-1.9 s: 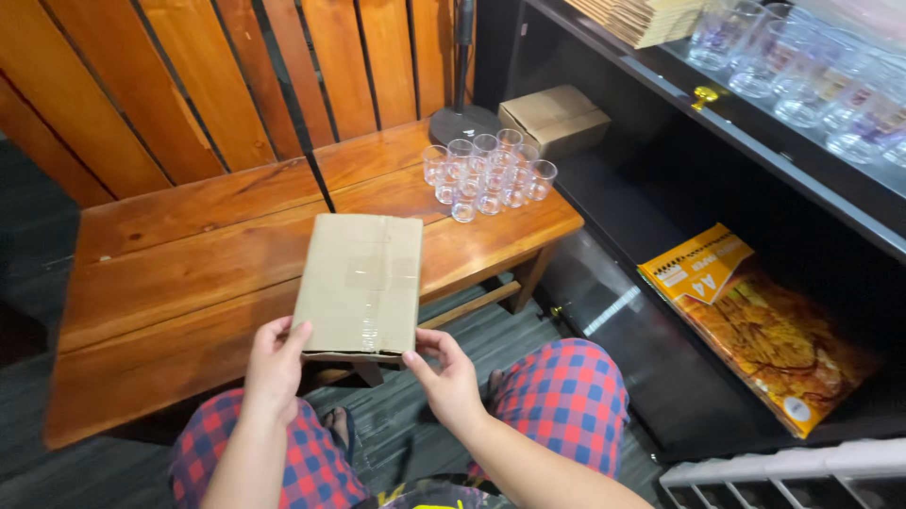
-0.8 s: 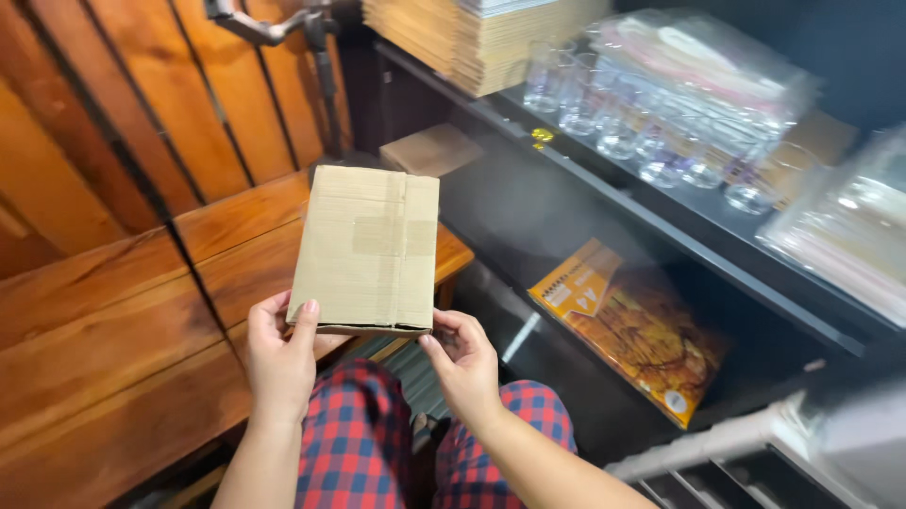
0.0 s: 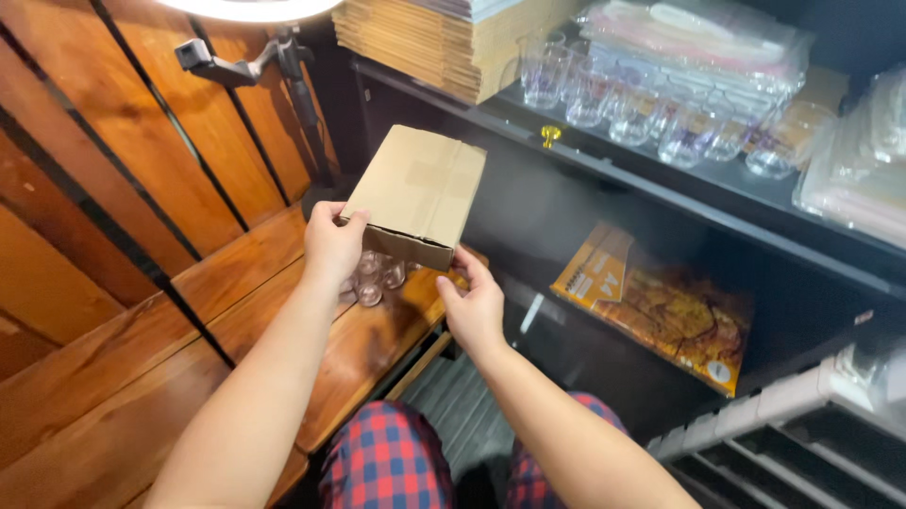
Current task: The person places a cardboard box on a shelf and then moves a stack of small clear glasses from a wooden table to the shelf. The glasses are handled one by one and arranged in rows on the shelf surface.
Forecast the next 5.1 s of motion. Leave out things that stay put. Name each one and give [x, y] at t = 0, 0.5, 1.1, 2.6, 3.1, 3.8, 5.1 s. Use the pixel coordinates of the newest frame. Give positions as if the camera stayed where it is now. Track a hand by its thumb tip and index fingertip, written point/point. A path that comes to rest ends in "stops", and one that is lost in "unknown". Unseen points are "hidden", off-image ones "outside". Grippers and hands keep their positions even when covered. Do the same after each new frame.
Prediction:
taped cardboard box: [416, 191] [416, 154] [418, 155] [425, 157] stops
small clear glass: [366, 284] [366, 284] [366, 284] [366, 284] [366, 284] [372, 301] [706, 343]
left hand: [367, 211]/[347, 208] [370, 145]/[361, 145] [377, 140]/[369, 139] [365, 217]/[350, 207] [348, 305]/[336, 298] [376, 319]/[354, 305] [705, 361]/[701, 334]
right hand: [439, 278]/[458, 245] [426, 206]/[441, 184] [418, 197]/[435, 179] [461, 247]/[462, 240] [399, 306]/[402, 290] [375, 320]/[383, 292] [702, 357]/[728, 350]

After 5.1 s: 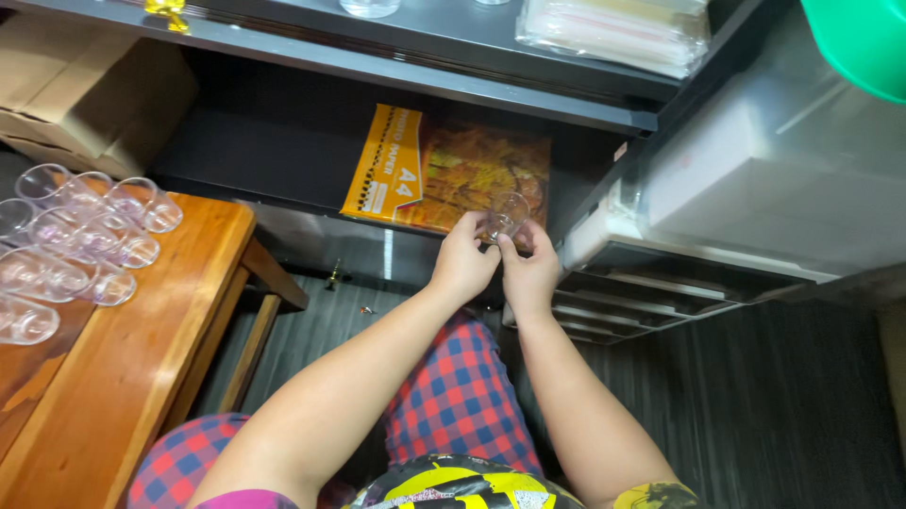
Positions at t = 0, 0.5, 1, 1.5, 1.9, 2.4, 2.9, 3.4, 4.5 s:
small clear glass: [504, 218] [525, 222] [535, 220] stops
small clear glass: [99, 281] [99, 281] [99, 281] [99, 281] [99, 281] [99, 281] [99, 281] [94, 278] [156, 302]
left hand: [500, 246]/[493, 215] [510, 241]/[517, 213] [526, 247]/[525, 211] [509, 262]/[498, 230] [386, 296]/[385, 270] [101, 324]/[91, 315] [93, 307]/[58, 294] [104, 304]/[68, 288] [165, 325]/[132, 314]
right hand: [502, 236]/[524, 219] [518, 250]/[546, 226] [510, 250]/[553, 231] [510, 273]/[532, 244] [400, 285]/[397, 262] [222, 306]/[210, 283] [117, 310]/[117, 267] [110, 312]/[103, 263] [162, 330]/[171, 291]

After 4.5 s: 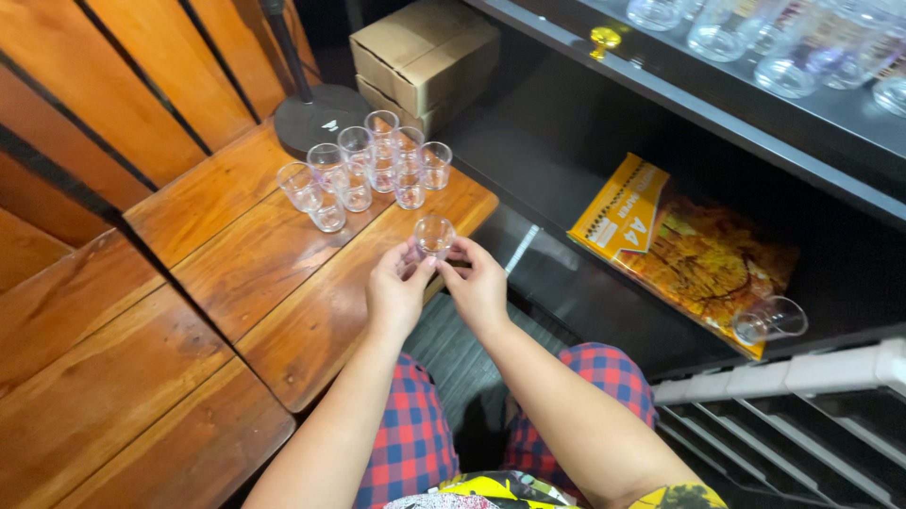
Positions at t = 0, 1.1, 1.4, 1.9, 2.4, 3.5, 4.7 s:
small clear glass: [432, 239] [714, 283] [715, 287] [736, 289] [743, 286] stops
left hand: [435, 259]/[412, 240] [717, 300]/[702, 278] [721, 304]/[704, 281] [740, 303]/[724, 284] [749, 301]/[735, 287] [748, 316]/[739, 283] [491, 266]/[473, 245]
right hand: [436, 262]/[452, 236] [700, 314]/[740, 298] [700, 317]/[742, 301] [703, 321]/[750, 308] [704, 314]/[754, 301] [702, 317]/[745, 301] [473, 277]/[477, 244]

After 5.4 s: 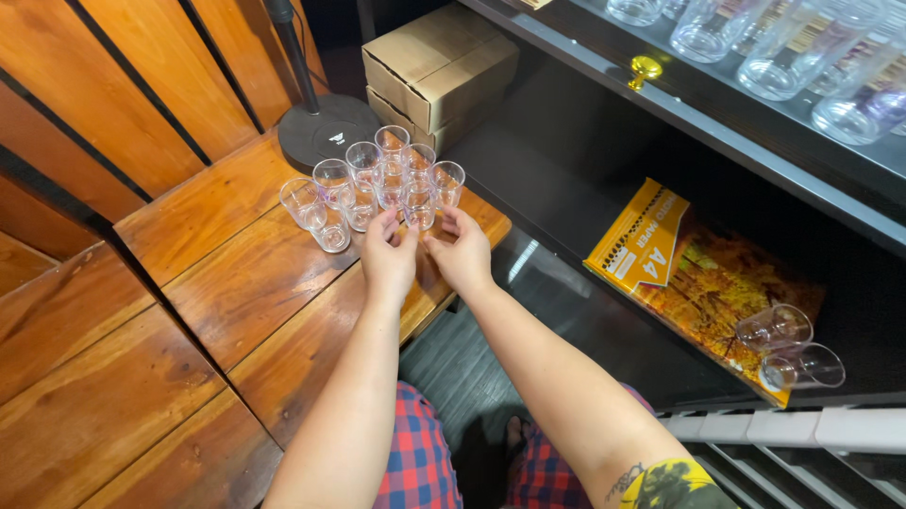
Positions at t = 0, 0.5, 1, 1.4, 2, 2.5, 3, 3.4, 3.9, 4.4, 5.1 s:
small clear glass: [419, 205] [418, 210] [432, 226] [541, 252] [715, 327] [729, 326] [729, 326] [729, 327] [739, 332] stops
left hand: [418, 225]/[394, 211] [421, 229]/[400, 212] [436, 251]/[416, 231] [546, 289]/[530, 258] [732, 361]/[719, 325] [754, 362]/[738, 328] [754, 362]/[738, 324] [757, 365]/[739, 322] [667, 346]/[654, 314] [463, 285]/[457, 271] [311, 256]/[287, 237]
right hand: [425, 239]/[445, 207] [422, 237]/[437, 207] [432, 247]/[449, 224] [540, 277]/[566, 259] [710, 352]/[745, 342] [729, 357]/[763, 347] [737, 356]/[771, 346] [739, 363]/[777, 356] [713, 367]/[721, 360] [572, 340]/[574, 334] [355, 280]/[357, 247]

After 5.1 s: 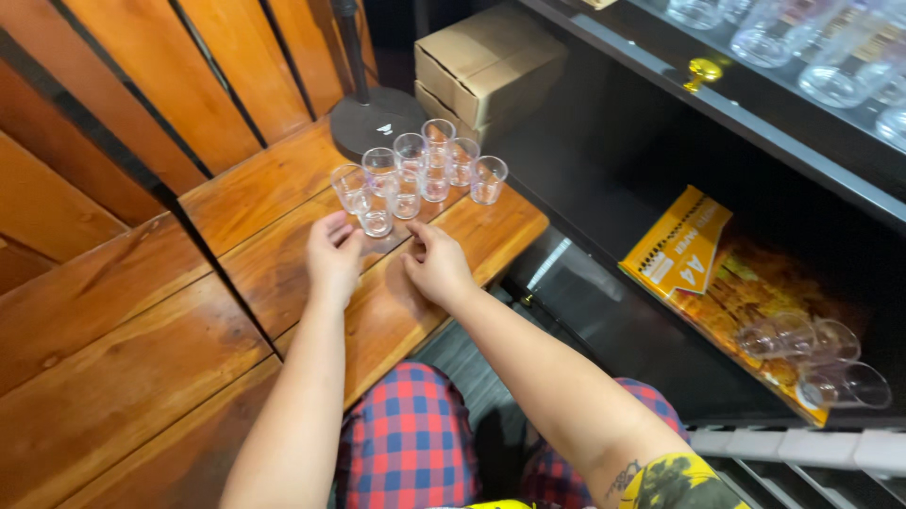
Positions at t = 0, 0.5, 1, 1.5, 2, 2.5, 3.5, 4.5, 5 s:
small clear glass: [374, 211] [373, 211] [401, 225] [602, 233] outside outside outside stops
left hand: [362, 232]/[342, 213] [374, 227]/[352, 208] [405, 241]/[382, 226] [614, 272]/[586, 231] outside outside outside [543, 278]/[532, 260] [489, 213]/[474, 194]
right hand: [404, 256]/[408, 225] [378, 242]/[388, 205] [402, 251]/[417, 216] [603, 269]/[638, 233] outside outside outside [531, 272]/[536, 263] [501, 219]/[510, 202]

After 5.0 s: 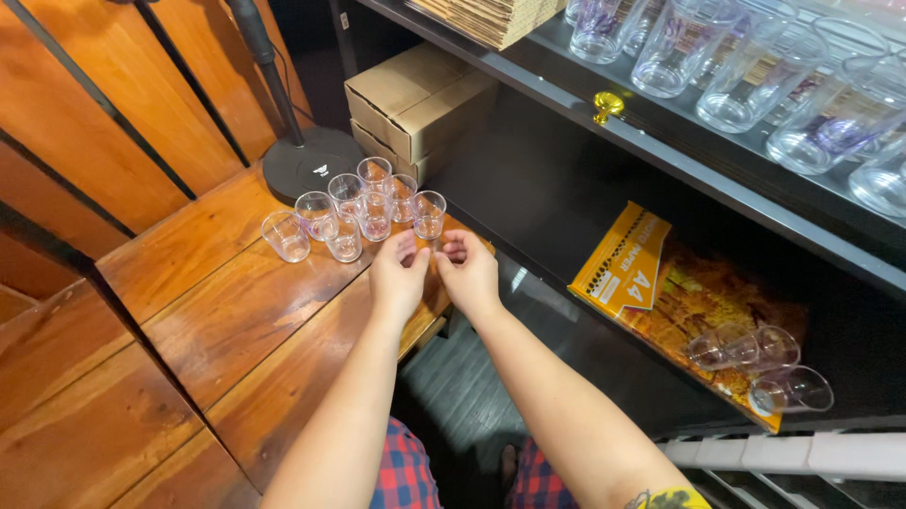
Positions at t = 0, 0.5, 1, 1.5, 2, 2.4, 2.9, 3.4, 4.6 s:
small clear glass: [428, 215] [426, 216] [459, 240] [616, 293] [675, 316] [687, 315] [713, 320] [727, 319] [714, 317]
left hand: [427, 250]/[412, 231] [423, 248]/[406, 214] [455, 278]/[438, 238] [605, 326]/[597, 284] [688, 331]/[666, 302] [684, 336]/[664, 306] [731, 342]/[704, 306] [722, 337]/[700, 296] [575, 329]/[563, 307]
right hand: [440, 255]/[447, 237] [423, 238]/[440, 204] [449, 261]/[469, 230] [604, 316]/[637, 295] [662, 330]/[687, 322] [659, 352]/[701, 332] [666, 359]/[712, 330] [669, 358]/[708, 331] [553, 348]/[564, 318]

